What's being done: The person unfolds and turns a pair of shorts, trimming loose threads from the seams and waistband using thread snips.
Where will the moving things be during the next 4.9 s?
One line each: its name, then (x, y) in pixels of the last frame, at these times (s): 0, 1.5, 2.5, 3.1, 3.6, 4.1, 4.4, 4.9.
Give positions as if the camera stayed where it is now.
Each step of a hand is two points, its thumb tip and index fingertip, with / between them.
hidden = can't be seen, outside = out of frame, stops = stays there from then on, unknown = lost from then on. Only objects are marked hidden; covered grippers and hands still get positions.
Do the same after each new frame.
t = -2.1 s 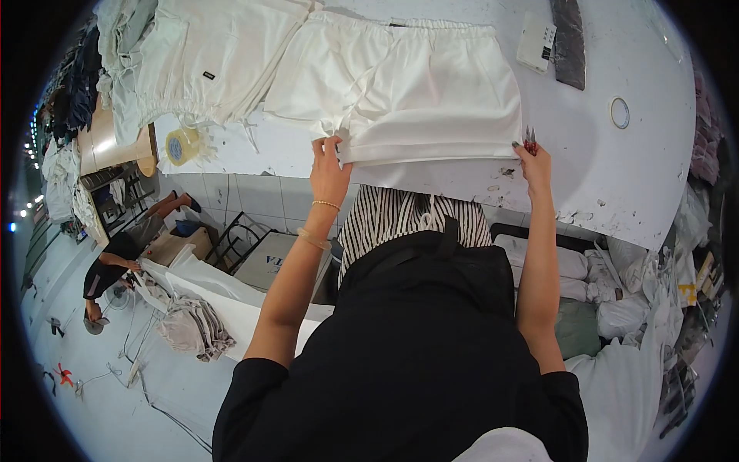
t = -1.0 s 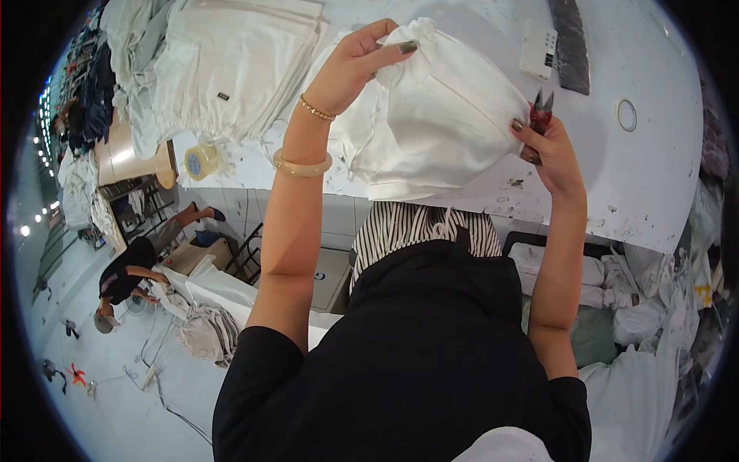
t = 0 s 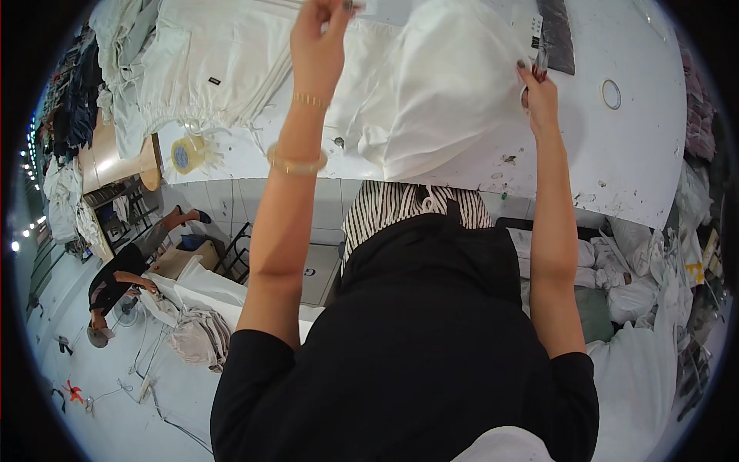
white drawstring shorts: (427, 90) (418, 73) (387, 64) (390, 62) (410, 61) (413, 97) (415, 98) (414, 89)
red thread snips: (539, 66) (600, 132) (599, 79) (589, 71) (590, 75) (539, 158) (536, 154) (559, 132)
left hand: (345, 10)/(349, 7) (279, 108)/(264, 92) (306, 91)/(305, 91) (298, 74)/(310, 91) (292, 72)/(301, 79) (359, 172)/(358, 167) (360, 174)/(357, 163) (327, 130)/(340, 126)
right hand: (519, 69)/(520, 75) (570, 133)/(553, 104) (580, 76)/(574, 66) (573, 64)/(569, 68) (569, 70)/(563, 63) (523, 165)/(521, 158) (527, 163)/(527, 156) (548, 140)/(541, 132)

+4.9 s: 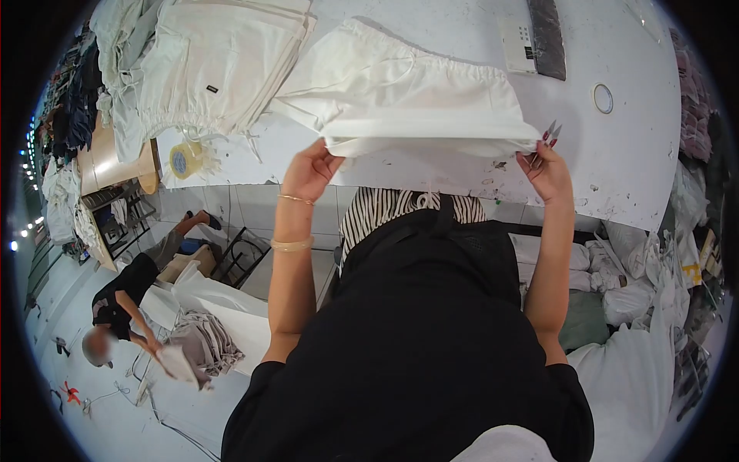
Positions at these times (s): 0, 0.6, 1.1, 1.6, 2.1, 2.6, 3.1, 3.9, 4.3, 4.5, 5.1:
white drawstring shorts: (404, 98) (403, 108) (392, 113) (378, 108) (358, 111) (372, 109) (388, 117) (409, 80) (412, 86) (411, 84) (372, 70)
red thread snips: (548, 137) (580, 123) (579, 128) (506, 97) (381, 74) (395, 69) (520, 7) (550, 122) (562, 119) stops
left hand: (321, 138)/(333, 134) (278, 111)/(294, 103) (289, 120)/(305, 114) (347, 118)/(353, 119) (373, 118)/(380, 125) (370, 112)/(362, 100) (364, 36)/(360, 37) (387, 146)/(385, 137) (376, 159)/(374, 143) (378, 151)/(375, 136) (292, 97)/(288, 81)
right hand: (537, 145)/(530, 138) (569, 111)/(567, 137) (569, 109)/(563, 136) (420, 100)/(413, 94) (380, 95)/(382, 103) (390, 91)/(388, 98) (473, 53)/(475, 40) (544, 131)/(553, 118) (511, 117)/(510, 105) (521, 101)/(523, 104) (538, 55)/(535, 64)

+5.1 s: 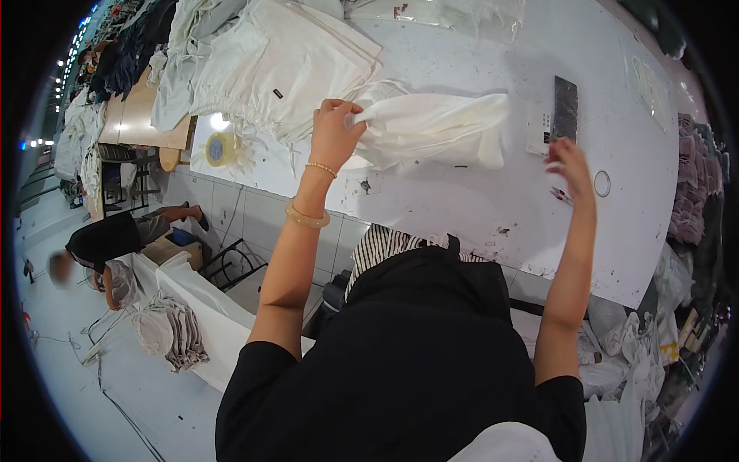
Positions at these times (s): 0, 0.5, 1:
white drawstring shorts: (430, 127) (416, 130) (400, 138)
left hand: (360, 128)/(361, 114) (352, 155)/(344, 140) (333, 149)/(333, 150)
right hand: (554, 141)/(550, 149) (471, 94)/(475, 106) (508, 107)/(509, 107)

